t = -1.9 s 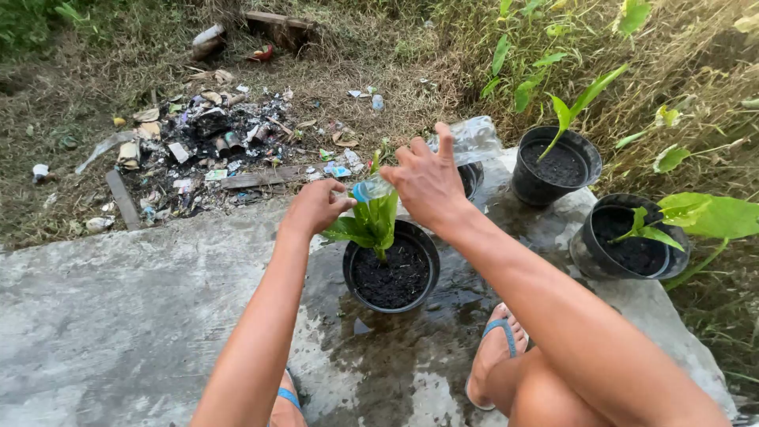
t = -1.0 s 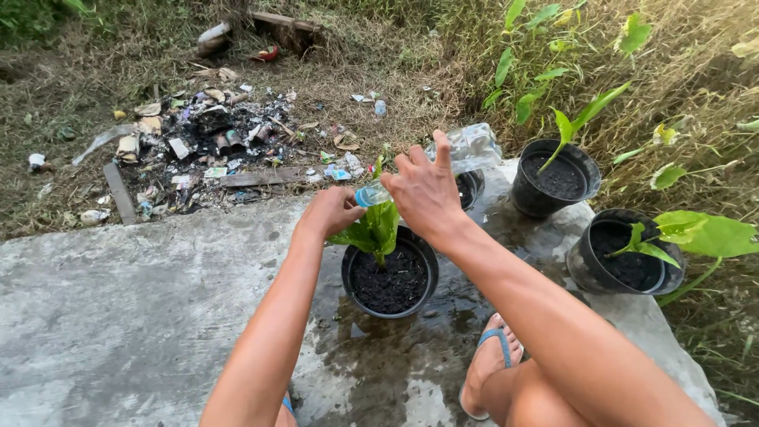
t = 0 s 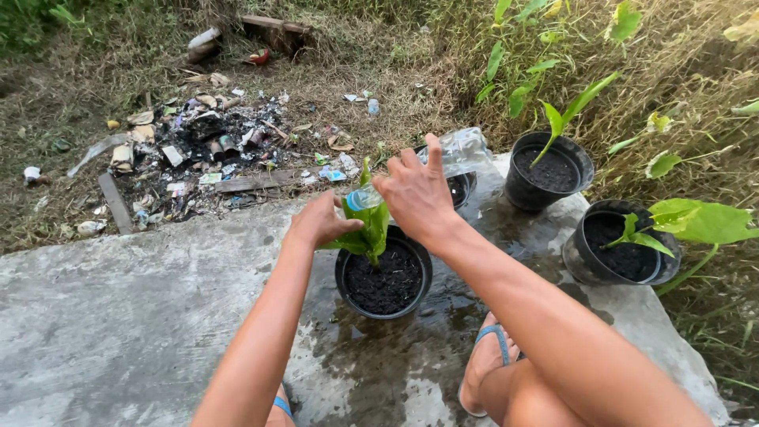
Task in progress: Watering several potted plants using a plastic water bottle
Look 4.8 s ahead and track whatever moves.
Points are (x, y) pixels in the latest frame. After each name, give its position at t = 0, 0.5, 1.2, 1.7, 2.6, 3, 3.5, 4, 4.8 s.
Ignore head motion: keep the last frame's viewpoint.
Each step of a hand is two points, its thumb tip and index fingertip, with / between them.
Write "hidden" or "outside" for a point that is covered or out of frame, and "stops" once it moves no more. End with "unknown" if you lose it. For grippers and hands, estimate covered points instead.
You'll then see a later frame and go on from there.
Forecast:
clear plastic water bottle with blue cap: (421, 170) (417, 171) (426, 162) (420, 163) (349, 166) (383, 163) (427, 196) (426, 204) (382, 189)
left hand: (364, 222)/(341, 207) (361, 225)/(349, 225) (365, 207)/(356, 212) (334, 196)/(332, 193) (298, 232)/(308, 236) (293, 229)/(298, 227) (310, 213)/(297, 215) (362, 238)/(353, 250) (335, 235)/(340, 243)
right hand: (397, 184)/(387, 189) (388, 188)/(385, 192) (396, 177)/(388, 180) (387, 179)/(377, 177) (319, 199)/(316, 200) (353, 191)/(348, 193) (391, 212)/(388, 210) (387, 221)/(387, 215) (352, 213)/(355, 215)

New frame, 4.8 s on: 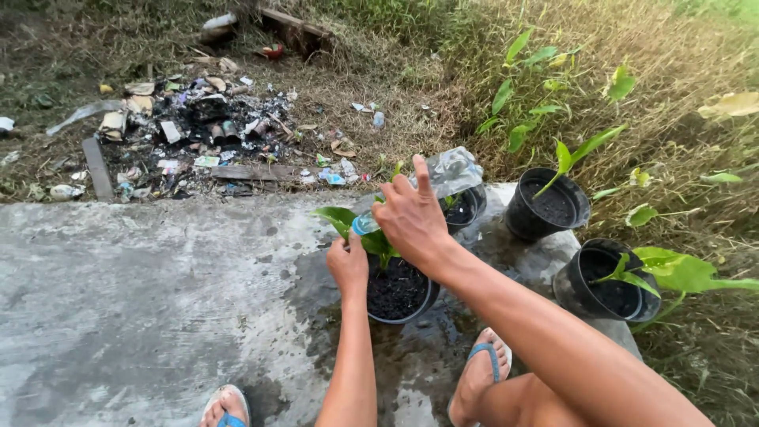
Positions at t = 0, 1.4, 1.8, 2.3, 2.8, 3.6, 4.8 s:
clear plastic water bottle with blue cap: (421, 191) (452, 200) (421, 183) (399, 168) (402, 168) (444, 179) (407, 180)
left hand: (352, 232)/(354, 241) (362, 226)/(362, 241) (329, 226)/(319, 225) (322, 217)/(322, 218) (323, 219)/(330, 224) (346, 216)/(333, 207) (306, 226)/(309, 218)
right hand: (389, 210)/(389, 213) (428, 207)/(413, 206) (388, 198)/(378, 202) (364, 185)/(357, 191) (368, 186)/(361, 191) (418, 191)/(403, 189) (380, 194)/(370, 201)

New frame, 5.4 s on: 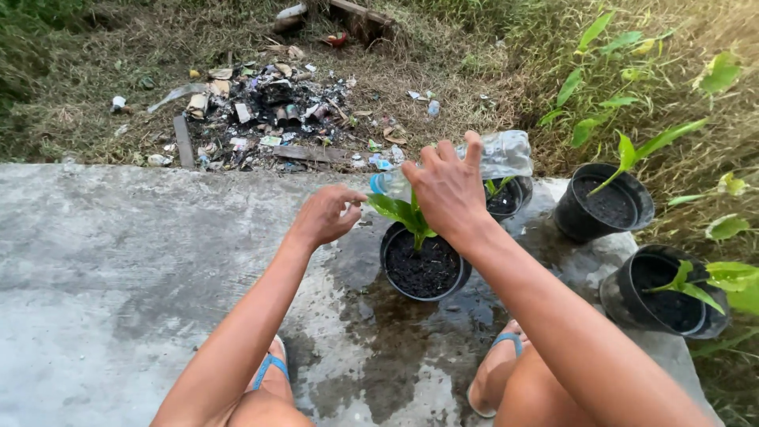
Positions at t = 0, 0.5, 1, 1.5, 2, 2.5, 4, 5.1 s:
clear plastic water bottle with blue cap: (455, 165) (454, 186) (470, 189) (470, 183) (444, 167) (464, 175) (489, 190) (530, 186)
left hand: (357, 208)/(364, 202) (349, 211)/(350, 205) (368, 187)/(343, 212) (373, 193)/(373, 195) (371, 195)/(369, 194) (366, 186)/(367, 184) (418, 224)/(410, 230) (441, 243)/(432, 224)
right hand: (432, 177)/(414, 175) (429, 194)/(415, 181) (443, 196)/(435, 183) (451, 188)/(431, 183) (421, 173)/(404, 174) (441, 180)/(425, 183) (453, 200)/(450, 202) (494, 195)/(485, 196)

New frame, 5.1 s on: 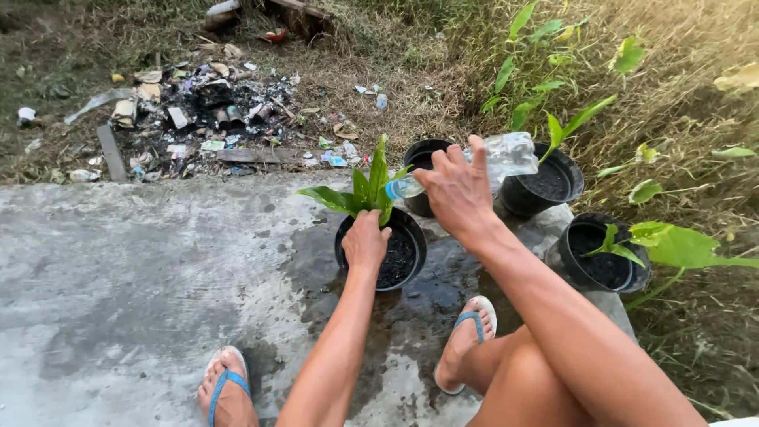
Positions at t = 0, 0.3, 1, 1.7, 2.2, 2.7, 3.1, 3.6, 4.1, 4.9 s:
clear plastic water bottle with blue cap: (465, 167) (461, 168) (448, 172) (464, 159) (436, 164) (436, 170) (444, 174) (435, 175) (467, 142) (481, 152)
left hand: (390, 232)/(380, 214) (389, 214)/(385, 218) (370, 204)/(370, 202) (377, 198)/(374, 204) (363, 198)/(364, 199) (357, 197)/(358, 199) (387, 225)/(373, 212) (369, 213)/(366, 225) (381, 208)/(377, 203) (397, 176)/(397, 177)
right hand: (433, 179)/(425, 181) (429, 179)/(422, 181) (421, 182)/(410, 182) (434, 165)/(424, 166) (402, 173)/(398, 177) (404, 180)/(400, 181) (414, 183)/(409, 186) (403, 186)/(398, 189) (429, 154)/(425, 155) (450, 161)/(436, 152)

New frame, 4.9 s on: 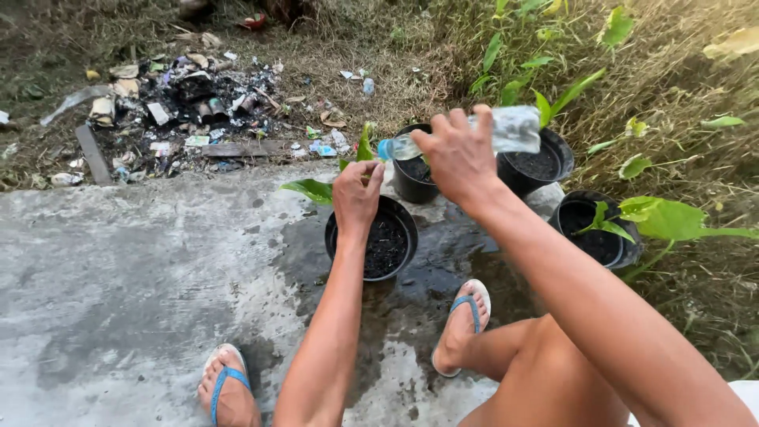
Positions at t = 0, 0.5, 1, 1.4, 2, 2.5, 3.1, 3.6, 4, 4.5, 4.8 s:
clear plastic water bottle with blue cap: (465, 136) (470, 200) (434, 218) (454, 135) (449, 109) (438, 97) (433, 108) (429, 127) (419, 139) (444, 107) (453, 103)
left hand: (381, 165)/(381, 165) (356, 219)/(357, 223) (320, 228)/(322, 231) (289, 114)/(300, 108) (384, 155)/(381, 157) (379, 149)/(379, 150) (373, 150)/(374, 146) (370, 185)/(364, 159) (358, 186)/(367, 185) (377, 164)/(378, 160) (380, 153)/(384, 149)
right hand: (433, 147)/(420, 138) (448, 198)/(450, 187) (415, 214)/(421, 213) (424, 141)/(435, 123) (407, 130)/(421, 122) (401, 101)/(416, 112) (393, 108)/(404, 120) (393, 132)/(403, 140) (384, 142)/(393, 150) (408, 109)/(419, 120) (417, 105)/(427, 116)

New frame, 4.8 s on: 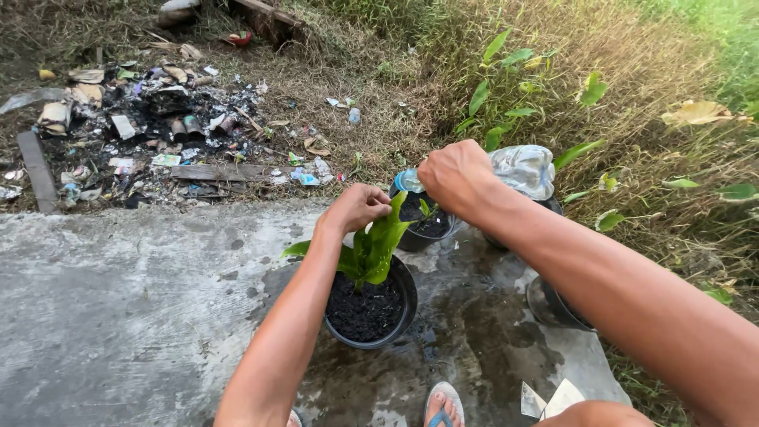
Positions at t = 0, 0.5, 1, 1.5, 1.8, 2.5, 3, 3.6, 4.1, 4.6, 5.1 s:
clear plastic water bottle with blue cap: (478, 176) (474, 182) (477, 186) (469, 198) (474, 206) (494, 205) (526, 231) (449, 219) (453, 247) (482, 251) (453, 255)
left hand: (390, 214)/(394, 208) (396, 213)/(398, 210) (378, 199)/(374, 186) (382, 237)/(383, 226) (380, 251)/(382, 243) (394, 220)/(397, 218) (413, 245)/(397, 236) (363, 238)/(360, 237) (352, 240)/(348, 234) (396, 234)/(386, 226) (364, 263)/(356, 264)
right hand: (439, 173)/(448, 185) (438, 183)/(446, 193) (441, 185)/(447, 195) (427, 194)/(442, 210) (430, 207)/(444, 218) (444, 207)/(456, 212) (478, 234)/(483, 217) (408, 214)/(411, 226) (412, 246)/(418, 246) (440, 254)/(443, 236) (420, 249)/(421, 248)

